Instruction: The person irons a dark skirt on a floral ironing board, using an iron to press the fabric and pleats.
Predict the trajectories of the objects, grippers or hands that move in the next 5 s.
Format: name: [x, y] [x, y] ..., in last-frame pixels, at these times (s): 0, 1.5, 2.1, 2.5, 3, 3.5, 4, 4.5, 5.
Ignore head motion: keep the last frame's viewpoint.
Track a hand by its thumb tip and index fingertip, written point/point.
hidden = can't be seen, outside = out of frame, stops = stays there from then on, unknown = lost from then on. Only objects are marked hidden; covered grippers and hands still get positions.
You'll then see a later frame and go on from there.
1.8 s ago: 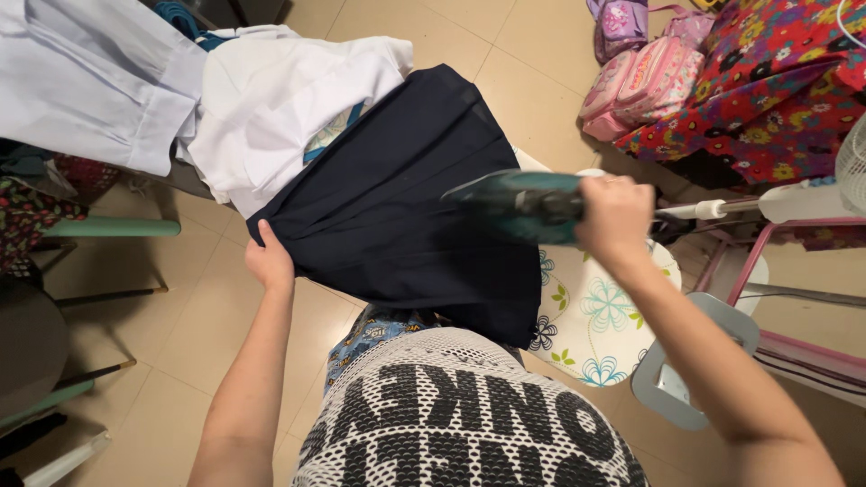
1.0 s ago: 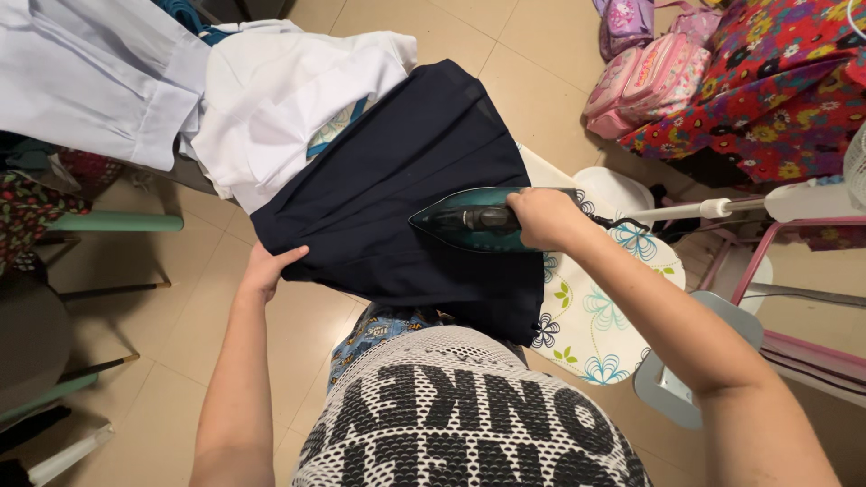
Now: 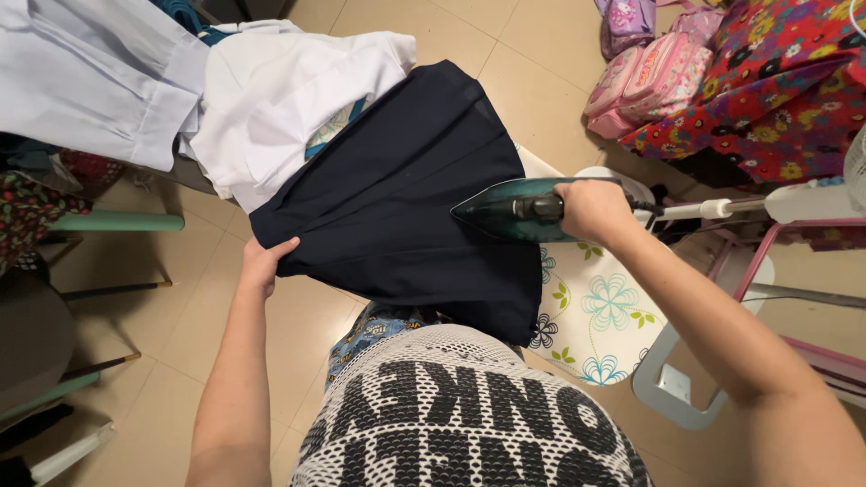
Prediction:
teal and black steam iron: [536, 210] [555, 205] [561, 202] [446, 220] [428, 212] [431, 211] [414, 206] [411, 200] [418, 197]
left hand: [296, 242]/[282, 224] [290, 241]/[278, 223] [290, 241]/[277, 223] [285, 233]/[276, 222] [266, 227]/[265, 225] [264, 228]/[260, 225] [264, 227]/[260, 226] [265, 229]/[270, 225] [264, 231]/[268, 227]
right hand: [569, 213]/[564, 204] [590, 209]/[583, 198] [591, 206]/[586, 190] [482, 225]/[478, 210] [449, 210]/[444, 202] [452, 208]/[447, 201] [436, 210]/[431, 203] [430, 195]/[423, 190] [437, 191]/[431, 186]

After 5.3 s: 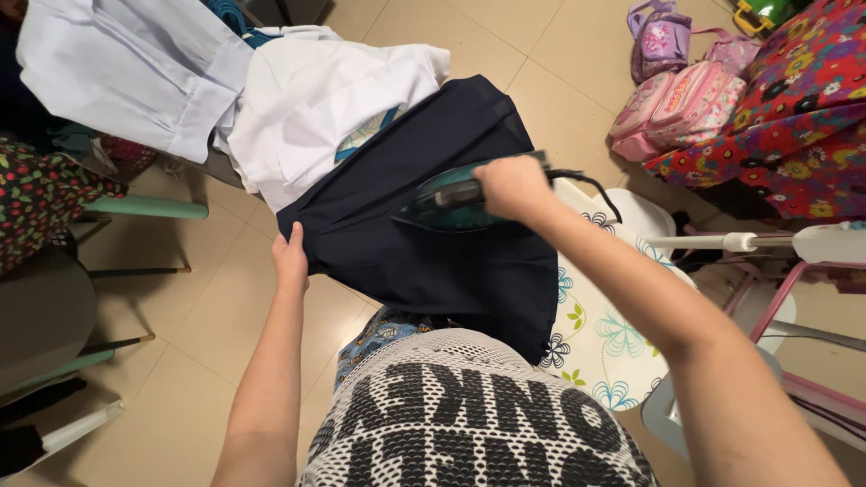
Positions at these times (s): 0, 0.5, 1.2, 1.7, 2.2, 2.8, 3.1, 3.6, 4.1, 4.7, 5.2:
teal and black steam iron: [471, 195] [536, 181] [612, 172] [513, 241] [549, 223] [601, 208] [608, 198] [466, 215] [506, 194] [519, 189] [579, 184]
right hand: [492, 192]/[487, 187] [574, 177]/[565, 167] [647, 172]/[640, 152] [552, 252]/[551, 237] [584, 229]/[583, 218] [636, 209]/[637, 193] [643, 205]/[645, 188] [491, 218]/[489, 207] [537, 188]/[531, 182] [556, 184]/[547, 177] [617, 179]/[614, 165]

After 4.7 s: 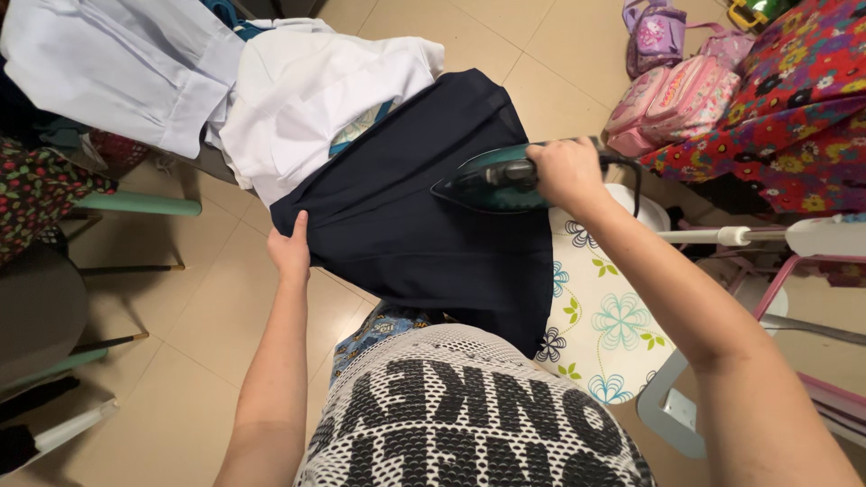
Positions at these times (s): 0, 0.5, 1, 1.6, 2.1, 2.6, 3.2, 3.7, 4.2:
teal and black steam iron: [511, 179] [572, 174] [592, 175] [427, 189] [427, 192] [479, 152] [531, 136] [451, 168] [444, 181]
dark navy pleated skirt: [426, 204] [425, 206] [429, 209] [422, 209] [424, 211] [423, 208] [424, 214] [422, 220] [417, 223]
left hand: [304, 212]/[295, 212] [302, 213]/[293, 212] [285, 209]/[290, 216] [285, 210]/[289, 215] [293, 209]/[289, 222] [292, 209]/[288, 223] [293, 213]/[290, 222] [280, 237]/[288, 241] [282, 244]/[284, 246]
right hand: [549, 173]/[540, 166] [610, 167]/[606, 154] [620, 178]/[623, 149] [433, 200]/[445, 174] [447, 196]/[446, 183] [497, 146]/[504, 139] [546, 129]/[560, 123] [486, 174]/[487, 154] [459, 180]/[461, 167]

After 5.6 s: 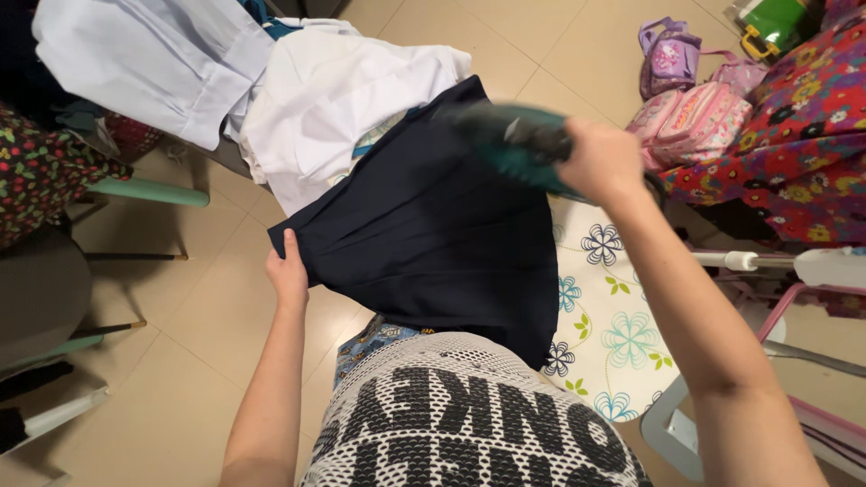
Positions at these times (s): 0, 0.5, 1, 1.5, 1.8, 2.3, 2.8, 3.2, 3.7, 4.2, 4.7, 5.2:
teal and black steam iron: [525, 146] [473, 196] [493, 189] [530, 188] [558, 182] [616, 184] [664, 251] [695, 272] [775, 262] [856, 253] outside outside
dark navy pleated skirt: [433, 227] [431, 224] [430, 221] [430, 224] [431, 222] [434, 227] [456, 211] [518, 206] [608, 241] [636, 257] [663, 258] [671, 266]
left hand: [288, 231]/[297, 237] [285, 231]/[294, 232] [284, 228]/[289, 227] [284, 227]/[290, 228] [285, 228]/[291, 228] [287, 224]/[295, 227] [349, 134]/[344, 147] [506, 69]/[486, 87] [736, 132]/[698, 134] [775, 132]/[740, 140] [823, 151]/[788, 163] [833, 263]/[805, 258]
right hand: [563, 156]/[572, 134] [507, 195]/[498, 182] [528, 187]/[517, 178] [570, 182]/[560, 172] [603, 178]/[592, 165] [660, 181]/[656, 168] [687, 266]/[715, 247] [708, 299]/[742, 284] [818, 307]/[837, 285] outside outside outside

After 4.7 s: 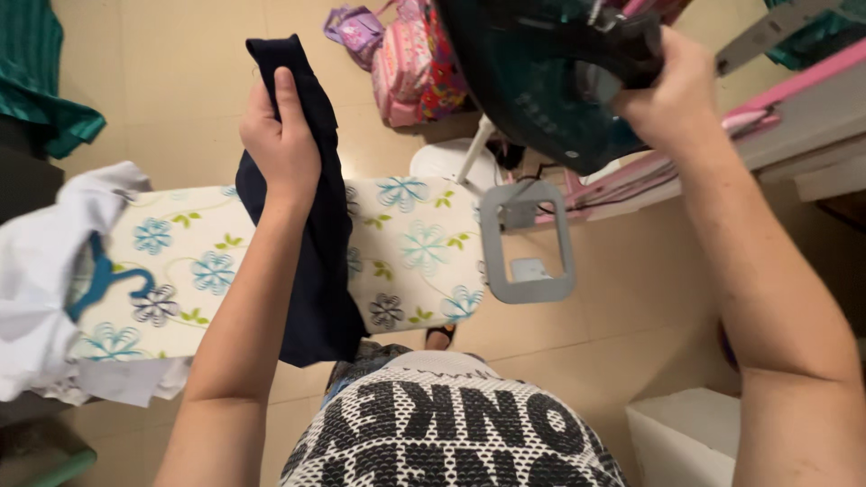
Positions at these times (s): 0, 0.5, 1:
teal and black steam iron: [555, 74] [630, 157] [573, 212]
dark navy pleated skirt: [314, 223] [358, 210] [408, 207]
left hand: [282, 73]/[300, 91] [440, 104]/[432, 115] [527, 151]/[519, 147]
right hand: [616, 91]/[622, 59] [668, 174]/[674, 138] [591, 217]/[602, 204]

